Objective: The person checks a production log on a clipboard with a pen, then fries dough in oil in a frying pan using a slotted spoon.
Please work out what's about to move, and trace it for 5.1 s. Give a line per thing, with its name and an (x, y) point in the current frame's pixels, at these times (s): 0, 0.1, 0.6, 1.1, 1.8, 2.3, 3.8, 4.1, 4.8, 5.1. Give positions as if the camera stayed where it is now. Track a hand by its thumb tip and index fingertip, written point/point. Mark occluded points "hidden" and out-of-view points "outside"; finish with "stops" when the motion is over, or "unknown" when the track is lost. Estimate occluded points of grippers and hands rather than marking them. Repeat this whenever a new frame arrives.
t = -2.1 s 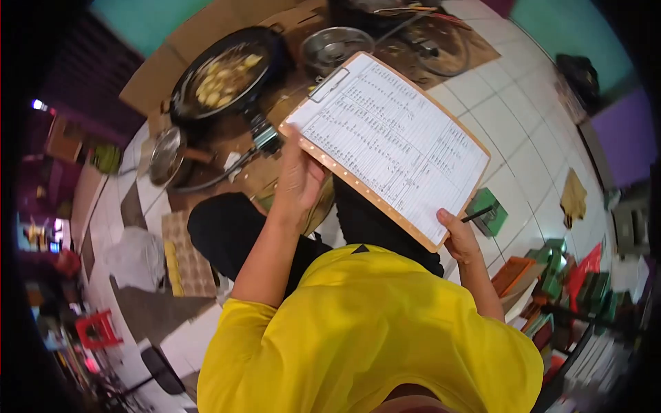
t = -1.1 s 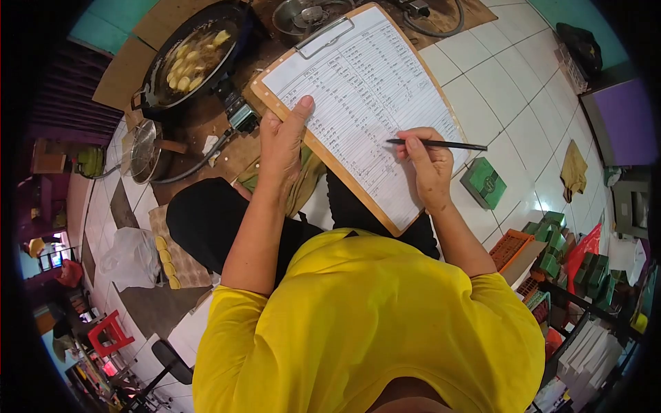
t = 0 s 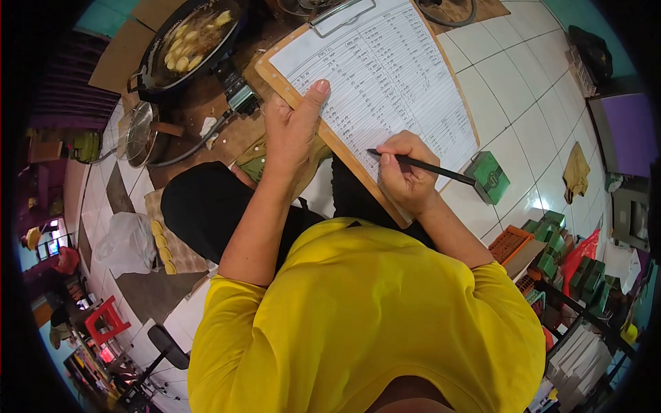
wooden clipboard with log sheets: (372, 98) (372, 99) (371, 101) (370, 99) (375, 101) (380, 105) (364, 88) stops
black pen: (421, 165) (427, 161) (444, 148) (441, 145) (455, 135) (445, 142) (441, 173) (411, 173) stops
left hand: (325, 82)/(324, 71) (325, 82)/(325, 70) (325, 85)/(325, 72) (326, 84)/(325, 71) (325, 84)/(325, 72) (326, 85)/(327, 73) (295, 59)/(295, 48) (293, 50)/(294, 40) (318, 120)/(314, 94) (319, 121)/(312, 93)
right hand: (383, 155)/(384, 152) (391, 148)/(391, 146) (412, 133)/(410, 130) (407, 133)/(406, 131) (425, 118)/(426, 115) (415, 130)/(413, 126) (419, 149)/(414, 134) (392, 154)/(387, 140) stops

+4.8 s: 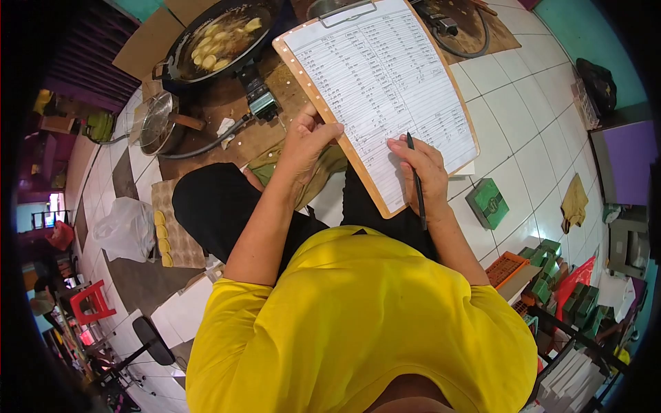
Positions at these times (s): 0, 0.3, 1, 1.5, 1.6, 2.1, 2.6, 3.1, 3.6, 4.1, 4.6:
black pen: (417, 181) (416, 181) (415, 181) (412, 181) (412, 181) (395, 187) (465, 169) (488, 185) (470, 180) stops
right hand: (400, 161)/(398, 148) (401, 163)/(398, 148) (400, 161)/(396, 148) (398, 161)/(393, 148) (397, 160)/(393, 148) (378, 170)/(372, 155) (459, 147)/(457, 133) (489, 170)/(474, 161) (473, 167)/(459, 162) stops

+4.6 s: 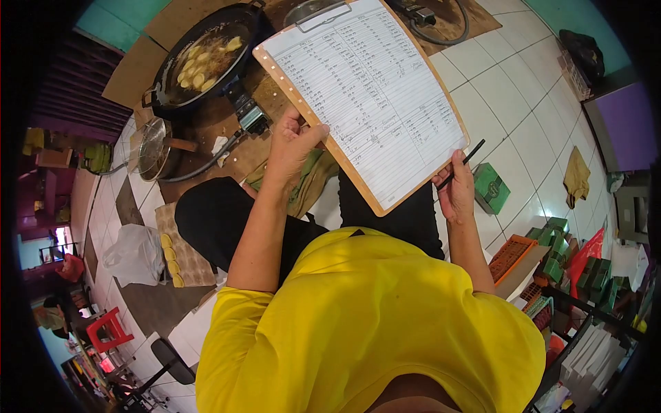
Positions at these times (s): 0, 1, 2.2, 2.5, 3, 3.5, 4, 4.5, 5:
wooden clipboard with log sheets: (364, 100) (364, 99) (361, 100) (365, 103) (472, 134) (482, 195) (482, 195) hidden hidden
black pen: (461, 165) (431, 136) (469, 135) (477, 170) (487, 207) (482, 252) (483, 201) hidden hidden
long-handled metal spatula: hidden hidden hidden hidden (343, 32) (343, 32) (343, 32) (314, 30) (315, 31)
left hand: (324, 128)/(319, 104) (327, 125)/(322, 101) (328, 124)/(323, 102) (326, 128)/(323, 109) (364, 110)/(351, 75) (355, 117)/(349, 94) (268, 160)/(263, 135) (168, 111)/(166, 86) (154, 128)/(157, 119)
right hand: (460, 151)/(448, 149) (399, 136)/(398, 131) (449, 127)/(441, 126) (477, 159)/(463, 150) (487, 200)/(485, 195) (484, 244)/(482, 243) (481, 217)/(488, 200) (329, 29)/(328, 26) (310, 35)/(309, 41)

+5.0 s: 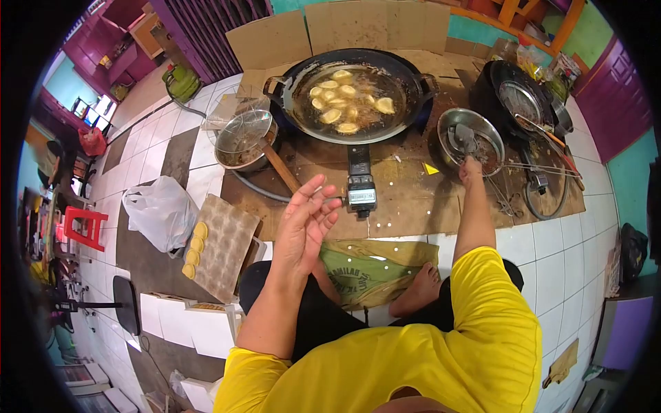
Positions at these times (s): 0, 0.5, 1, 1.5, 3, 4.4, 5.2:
long-handled metal spatula: (468, 148) (416, 86) (367, 100) (358, 102) (376, 77) (382, 126) (383, 144)
left hand: (319, 199)/(321, 179) (320, 201)/(326, 180) (301, 189)/(307, 174) stops
right hand: (465, 155)/(462, 160) (434, 105)/(436, 100) (376, 104)/(379, 97) (375, 118)/(368, 109) (394, 107)/(394, 95) (394, 139)/(396, 135) (428, 178)/(411, 163)

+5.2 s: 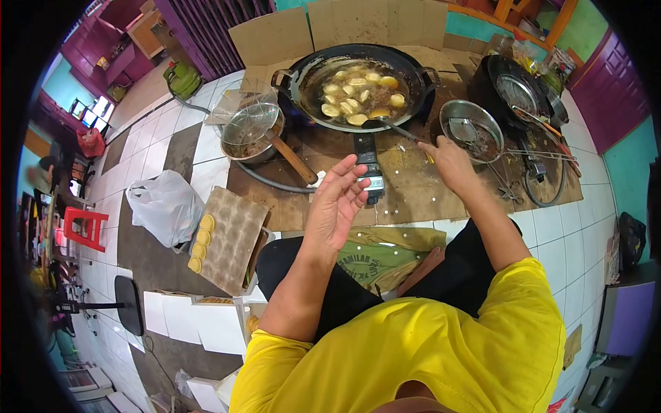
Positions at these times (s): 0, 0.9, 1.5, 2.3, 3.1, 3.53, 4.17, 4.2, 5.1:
long-handled metal spatula: (396, 128) (367, 88) (400, 92) (382, 94) (365, 113) (382, 120) (367, 124) (365, 123) (399, 72)
left hand: (350, 175)/(352, 161) (346, 162)/(348, 151) (358, 165)/(360, 154) (256, 178)/(263, 175) (232, 196)/(227, 195) (294, 139)/(305, 124) (363, 163)/(369, 152) (362, 163)/(368, 152) (369, 155)/(373, 147)
right hand: (440, 157)/(424, 143) (381, 103)/(381, 95) (410, 99)/(413, 96) (415, 114)/(411, 104) (385, 126)/(386, 122) (404, 143)/(400, 131) (404, 156)/(392, 142) (401, 155)/(389, 141) (414, 98)/(415, 91)

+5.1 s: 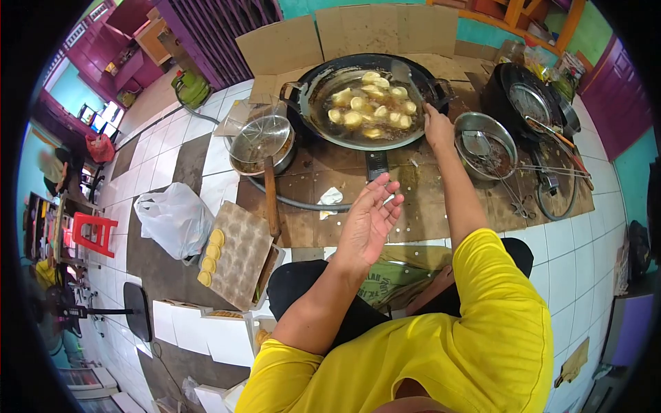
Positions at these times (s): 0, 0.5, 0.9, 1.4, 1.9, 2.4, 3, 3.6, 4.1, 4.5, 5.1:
long-handled metal spatula: (412, 88) (409, 109) (426, 95) (382, 93) (327, 112) (354, 113) (386, 127) (390, 136) (411, 135) (403, 134) (411, 127)
right hand: (428, 116)/(429, 107) (428, 141)/(427, 131) (435, 112)/(438, 107) (396, 115)/(397, 107) (353, 122)/(352, 124) (370, 117)/(367, 121) (416, 138)/(412, 134) (438, 174)/(430, 158) (441, 159)/(439, 148) (445, 165)/(442, 153) (452, 165)/(446, 150)

